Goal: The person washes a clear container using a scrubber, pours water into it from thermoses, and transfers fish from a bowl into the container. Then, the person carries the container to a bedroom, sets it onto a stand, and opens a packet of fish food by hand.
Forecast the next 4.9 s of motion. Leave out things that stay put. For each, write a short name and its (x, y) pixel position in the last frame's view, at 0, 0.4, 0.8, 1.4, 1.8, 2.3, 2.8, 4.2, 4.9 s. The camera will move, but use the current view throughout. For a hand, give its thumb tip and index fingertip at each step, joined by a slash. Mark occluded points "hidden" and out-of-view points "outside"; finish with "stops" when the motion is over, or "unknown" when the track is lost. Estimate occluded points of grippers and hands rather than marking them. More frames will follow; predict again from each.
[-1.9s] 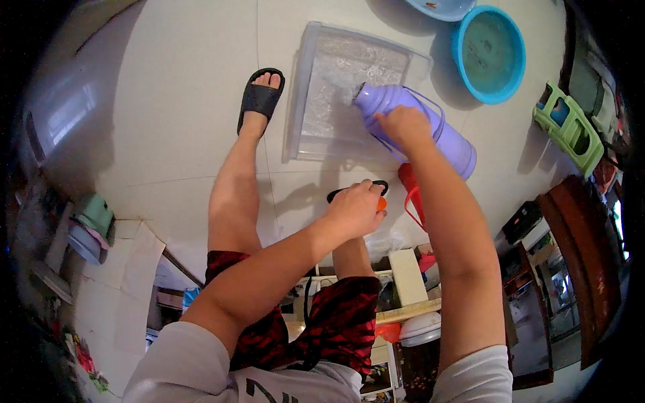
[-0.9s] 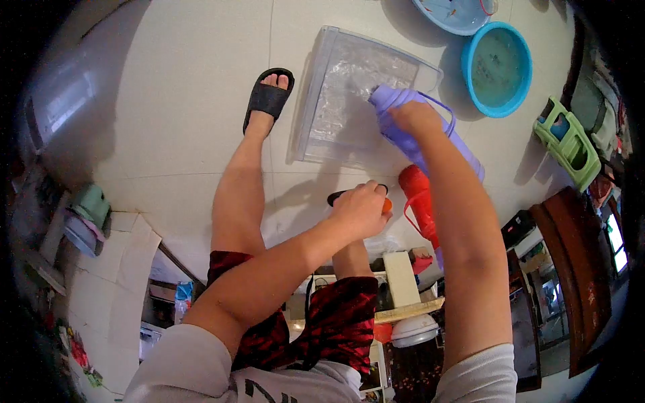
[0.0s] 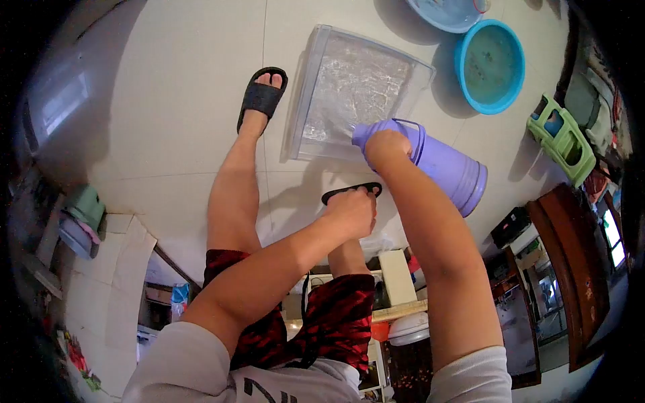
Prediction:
purple thermos: (431, 164) (438, 171) (441, 175) (445, 165) (454, 150) (479, 175) (462, 192) (457, 191) (457, 191)
orange and white thermos stopper: hidden hidden hidden hidden (363, 163) (463, 178) (474, 205) hidden hidden
purple thermos cap: (441, 252) (441, 252) (441, 252) (441, 252) (441, 252) (441, 252) (452, 243) (477, 226) (477, 226)
red fish net with blue handle: (481, 6) (481, 6) (481, 6) (481, 6) (481, 6) (481, 6) (481, 6) (481, 6) outside
left hand: (371, 221)/(364, 206) (372, 221)/(364, 206) (370, 218)/(367, 205) (368, 219)/(364, 204) (403, 195)/(400, 176) (490, 218)/(500, 211) (458, 274)/(477, 271) (405, 206)/(413, 188) (322, 32)/(315, 22)
right hand: (375, 145)/(383, 143) (375, 154)/(381, 149) (377, 161)/(378, 154) (385, 159)/(391, 154) (461, 189)/(472, 181) (484, 211)/(485, 206) (457, 218)/(452, 216) (465, 252)/(468, 253) outside

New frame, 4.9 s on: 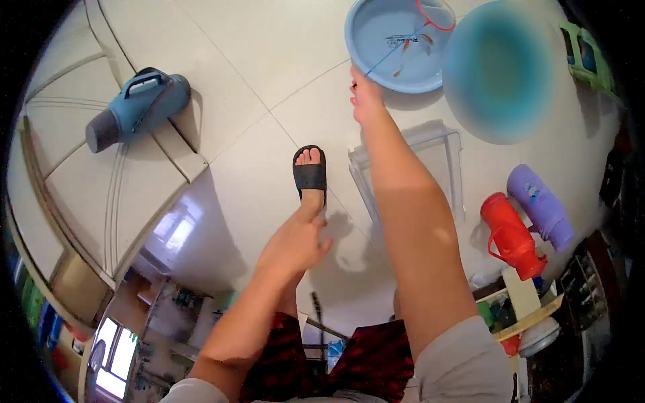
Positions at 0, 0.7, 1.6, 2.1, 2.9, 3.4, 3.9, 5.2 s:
light blue plastic basin: (397, 42) (406, 41) (414, 84) (429, 202) (419, 227) (418, 218) stops
red fish net with blue handle: (425, 25) (492, 38) (521, 72) (526, 203) (492, 226) (492, 213) (490, 210) (488, 201)
left hand: (332, 239)/(326, 225) (359, 4)/(348, 5) (343, 26)/(339, 31) (379, 177)/(376, 177) (388, 208)/(386, 210) (385, 198)/(384, 202) stops
right hand: (355, 72)/(352, 79) (455, 84)/(446, 86) (455, 117)/(449, 125) (460, 235)/(456, 236) (444, 252)/(442, 250) (445, 243)/(442, 241) stops

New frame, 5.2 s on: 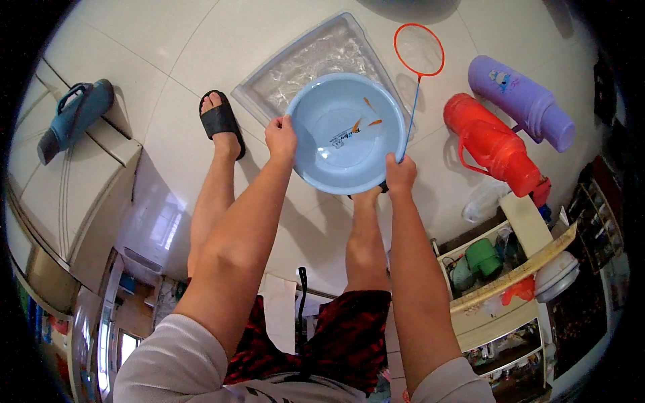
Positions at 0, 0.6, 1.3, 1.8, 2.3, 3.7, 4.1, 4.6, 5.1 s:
red fish net with blue handle: (419, 75) (420, 72) (416, 67) (412, 62) (406, 53) (428, 65) (428, 65) (426, 56) (421, 48)
right hand: (390, 154)/(392, 159) (394, 156)/(396, 161) (396, 155)/(399, 161) (400, 151)/(404, 158) (402, 144)/(407, 151) (399, 155)/(397, 161) (408, 151)/(401, 165) (413, 142)/(404, 157) (412, 136)/(403, 152)

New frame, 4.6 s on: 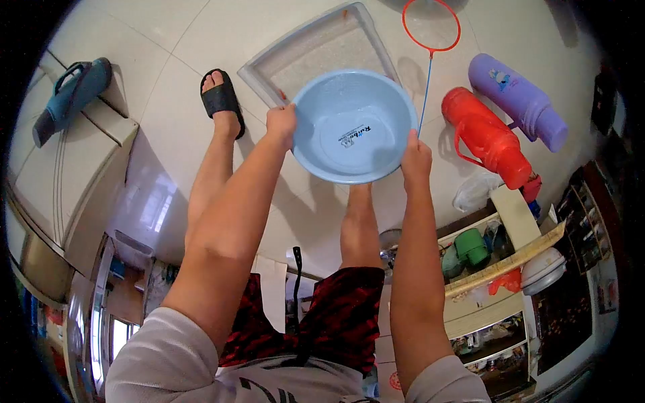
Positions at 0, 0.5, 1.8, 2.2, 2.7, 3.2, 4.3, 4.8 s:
light blue plastic basin: (353, 127) (351, 127) (351, 129) (352, 129) (350, 120) (376, 321) (188, 352) (161, 343)
red fish net with blue handle: (431, 50) (427, 43) (424, 41) (423, 39) (427, 47) hidden (120, 348) (117, 343)
left hand: (293, 105)/(296, 113) (293, 107)/(293, 116) (293, 110)/(290, 121) (294, 110)/(294, 120) (284, 102)/(286, 109) (246, 325)/(237, 298) (209, 362)/(214, 356) (184, 351)/(187, 347)
right hand: (414, 129)/(403, 143) (413, 124)/(402, 138) (411, 122)/(402, 138) (412, 120)/(402, 138) (410, 129)/(401, 145) (481, 321)/(471, 302) (145, 356)/(156, 349) (119, 340)/(123, 333)

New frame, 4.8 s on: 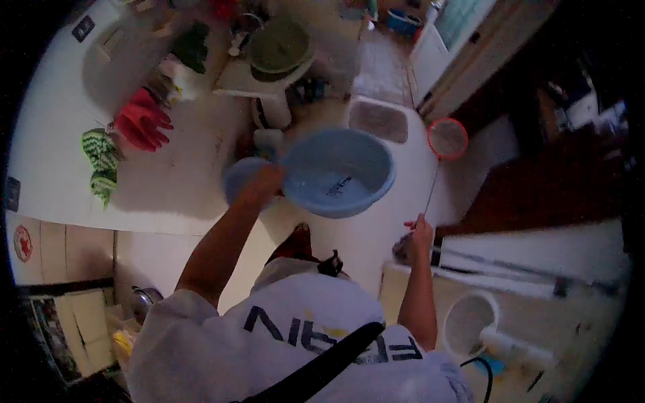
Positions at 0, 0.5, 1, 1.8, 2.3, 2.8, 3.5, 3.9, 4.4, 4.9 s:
light blue plastic basin: (337, 172) (302, 55) (271, 43) (274, 95) (230, 228) (232, 331) outside outside outside outside
red fish net with blue handle: (440, 157) (437, 84) (393, 38) (336, 62) (230, 169) (225, 331) outside outside outside outside
left hand: (287, 181)/(283, 179) (281, 70)/(285, 73) (288, 66)/(285, 70) (256, 129)/(255, 133) (248, 262)/(254, 266) (267, 352)/(270, 348) outside/(372, 402) outside outside outside
right hand: (423, 213)/(408, 223) (417, 131)/(411, 143) (391, 79)/(388, 90) (363, 95)/(364, 106) (291, 149)/(299, 152) (184, 287)/(186, 285) outside outside outside outside

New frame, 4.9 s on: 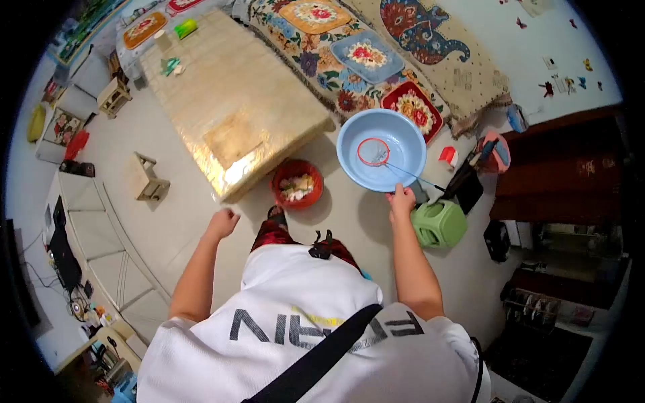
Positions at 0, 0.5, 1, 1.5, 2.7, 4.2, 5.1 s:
light blue plastic basin: (381, 150) (366, 73) (358, 58) (324, 61) hidden hidden hidden
red fish net with blue handle: (385, 162) (373, 77) (364, 59) (328, 63) hidden hidden hidden
left hand: (238, 217)/(232, 219) (336, 73)/(330, 67) (346, 36)/(353, 33) (325, 50)/(332, 51) (337, 83)/(336, 84) (558, 301)/(557, 303) (539, 307)/(537, 313)
right hand: (397, 186)/(397, 191) (390, 89)/(389, 93) (382, 74)/(384, 77) (386, 94)/(385, 98) (376, 83)/(375, 86) (482, 318)/(479, 317) (476, 302)/(453, 301)

